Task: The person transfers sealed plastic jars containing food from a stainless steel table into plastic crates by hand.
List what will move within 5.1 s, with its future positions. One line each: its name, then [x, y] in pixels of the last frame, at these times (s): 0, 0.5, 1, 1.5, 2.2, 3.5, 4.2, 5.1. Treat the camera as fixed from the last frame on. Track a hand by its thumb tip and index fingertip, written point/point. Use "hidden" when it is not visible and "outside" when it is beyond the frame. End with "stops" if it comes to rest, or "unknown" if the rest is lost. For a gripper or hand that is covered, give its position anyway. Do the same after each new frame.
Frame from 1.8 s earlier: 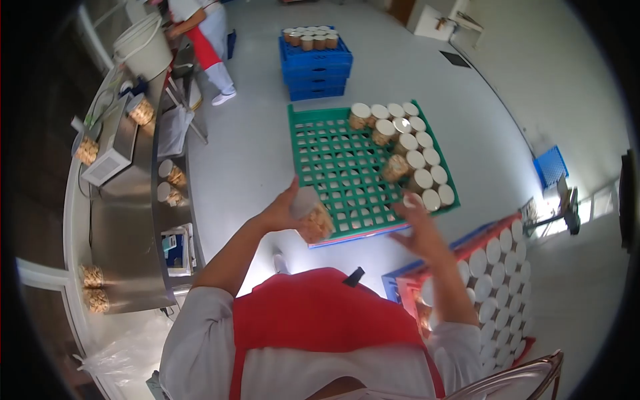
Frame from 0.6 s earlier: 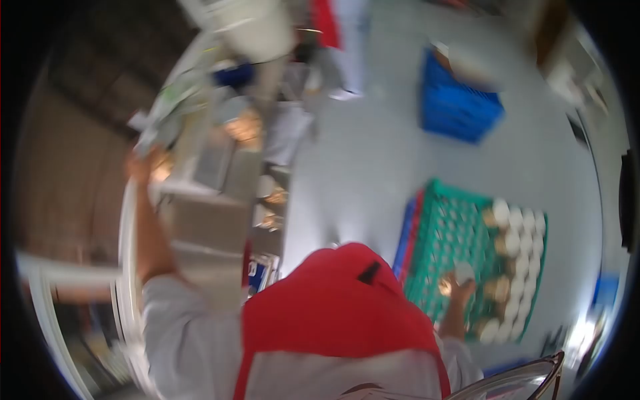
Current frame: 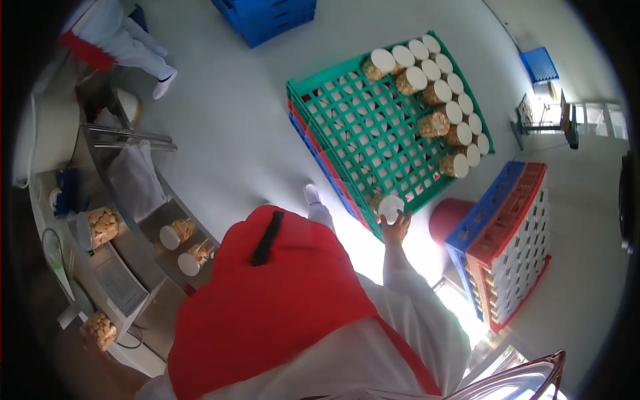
white-lidded cookie jar: [99, 331] [118, 355] [115, 296] [309, 101] [369, 173] hidden hidden hidden
white-lidded cookie jar: [98, 227] [98, 227] [102, 225] [370, 128] [380, 198] stops
clear plastic cookie jar: [434, 124] [434, 124] [434, 124] [434, 124] [436, 125] [171, 386] outside hidden
left hand: [88, 317]/[79, 320] [120, 364]/[110, 369] [120, 316]/[91, 309] [308, 112]/[306, 73] [372, 191]/[388, 172] [187, 397]/[175, 399] outside [118, 356]/[118, 378]
right hand: [382, 218]/[400, 210] [93, 251]/[73, 238] [112, 236]/[92, 220] [372, 145]/[379, 119] [427, 128]/[443, 125] unknown

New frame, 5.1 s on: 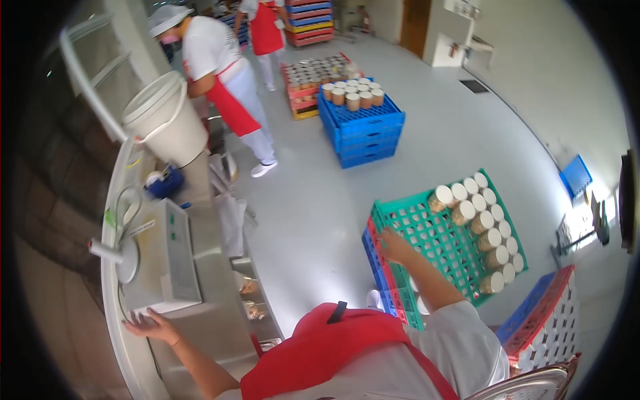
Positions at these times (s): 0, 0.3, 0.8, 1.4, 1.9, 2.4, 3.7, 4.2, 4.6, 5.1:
white-lidded cookie jar: [490, 239] [490, 239] [491, 239] [472, 244] [442, 238] [417, 216] [218, 366] [185, 376] [157, 351] hidden
white-lidded cookie jar: [497, 257] [497, 257] [497, 257] [490, 253] [487, 245] [482, 242] [217, 353] [160, 353] hidden hidden
left hand: [145, 308]/[124, 320] [263, 228]/[250, 210] [352, 221]/[353, 202] [382, 227]/[388, 214] [408, 238]/[414, 219] [431, 197]/[428, 203] [202, 393]/[197, 374] [186, 378]/[176, 396] [166, 349]/[151, 364] [357, 250]/[359, 237]
right hand: [379, 250]/[378, 238] [467, 262]/[475, 255] [481, 239]/[493, 235] [471, 251]/[481, 243] [441, 241]/[450, 227] [473, 236]/[485, 235] [216, 350]/[203, 322] [177, 353]/[159, 353] [307, 274]/[292, 263] [492, 268]/[505, 272]

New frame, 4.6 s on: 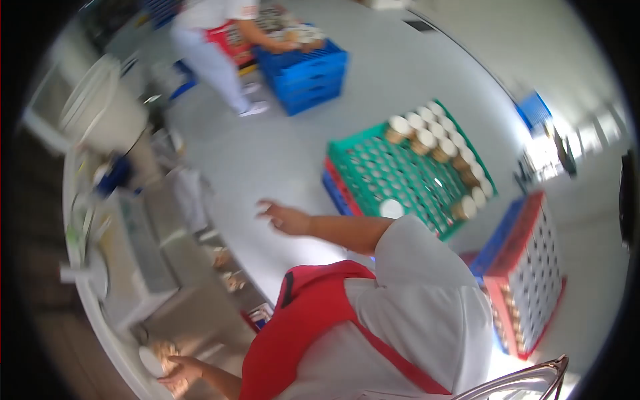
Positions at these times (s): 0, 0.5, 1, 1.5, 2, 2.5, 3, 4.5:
white-lidded cookie jar: [158, 359] hidden hidden hidden [164, 386] stops
white-lidded cookie jar: hidden [470, 198] [444, 174] [399, 157] [317, 194] [221, 385] [189, 395] hidden
white-lidded cookie jar: [477, 196] [477, 196] [477, 196] [472, 193] [387, 165] [227, 343] [169, 368] [169, 368]
white-lidded cookie jar: [424, 140] [424, 140] [424, 140] [424, 140] hidden hidden hidden [384, 175]
left hand: [163, 354]/[155, 377] [322, 187]/[322, 174] [435, 176]/[426, 169] [404, 158]/[379, 140] [303, 178]/[323, 176] outside/[204, 380] [205, 384]/outside [396, 146]/[392, 144]
right hand: [276, 225]/[257, 217] [463, 192]/[477, 196] [453, 179]/[449, 156] [465, 190]/[478, 192] [413, 145]/[364, 124] [213, 328]/[199, 321] [199, 358]/[177, 351] [419, 153]/[408, 141]

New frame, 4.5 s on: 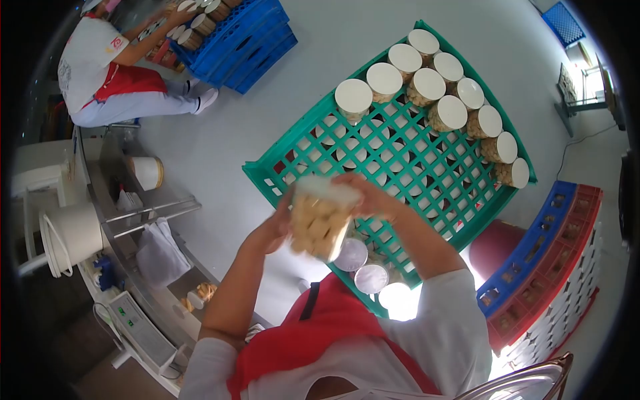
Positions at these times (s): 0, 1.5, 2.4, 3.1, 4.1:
white-lidded cookie jar: [322, 218] [198, 397] outside hidden hidden
white-lidded cookie jar: [448, 113] [192, 379] outside stops
white-lidded cookie jar: [353, 100] [353, 100] hidden [351, 98] [253, 223]
left hand: [289, 229]/[301, 196] outside/[189, 383] outside [212, 306]/[203, 292] [247, 228]/[217, 213]
right hand: [348, 220]/[333, 181] [173, 379]/[175, 354] [212, 393]/[199, 399] [338, 116]/[342, 82] [361, 89]/[376, 69]

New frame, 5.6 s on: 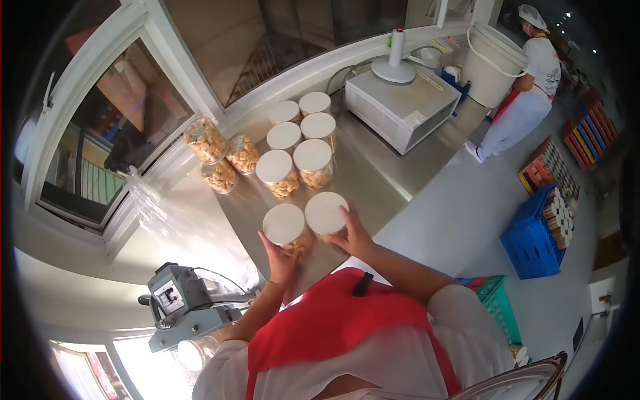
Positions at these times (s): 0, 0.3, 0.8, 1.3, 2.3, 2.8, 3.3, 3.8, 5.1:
white-lidded cookie jar: [287, 228] [270, 201] hidden hidden hidden hidden [272, 201] stops
white-lidded cookie jar: [327, 215] [307, 189] hidden hidden hidden hidden [304, 191] stops
white-lidded cookie jar: [506, 366] [506, 366] [506, 366] [506, 365] [515, 287] [524, 258] [497, 221] [383, 169] hidden
white-lidded cookie jar: [517, 354] [517, 354] [517, 354] [517, 354] [518, 353] [501, 336] [525, 252] [435, 168] hidden
left hand: [302, 248]/[258, 230] [280, 222]/[249, 208] [407, 200]/[403, 175] [495, 286]/[500, 281] [523, 293]/[527, 272] [540, 244]/[530, 257] [515, 199]/[516, 218] [392, 168]/[361, 144] [526, 237]/[530, 237]
right hand: [329, 237]/[341, 204] [325, 210]/[332, 179] [492, 325]/[502, 327] [508, 361]/[509, 373] [524, 338]/[526, 348] [504, 331]/[510, 337] [554, 246]/[536, 219] [445, 163]/[452, 139] [526, 355]/[529, 360]

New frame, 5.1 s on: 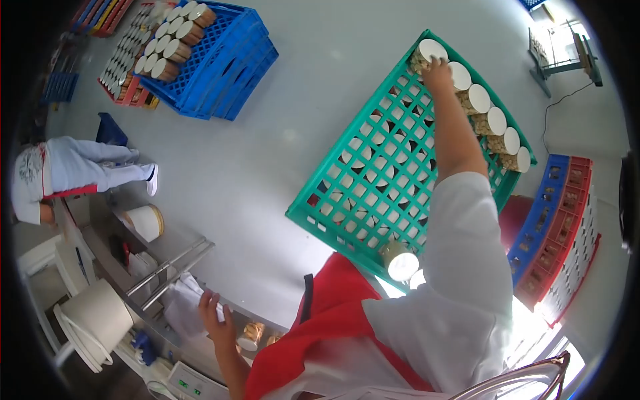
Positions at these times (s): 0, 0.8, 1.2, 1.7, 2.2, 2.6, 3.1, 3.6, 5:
white-lidded cookie jar: [428, 56] [393, 115] [340, 217] [256, 233] [222, 398] outside outside outside hidden
white-lidded cookie jar: [457, 77] [457, 77] [457, 77] [409, 127] [270, 374] outside outside outside hidden
left hand: [222, 307]/[216, 296] [283, 244]/[273, 218] [319, 224]/[326, 186] [252, 234]/[224, 220] outside/[192, 355] outside outside outside [327, 245]/[326, 220]
right hand: [423, 69]/[432, 54] [386, 121]/[389, 95] [387, 89]/[388, 61] [401, 138]/[409, 117] [273, 371]/[222, 324] outside outside [272, 318]/[259, 318] [482, 114]/[499, 108]

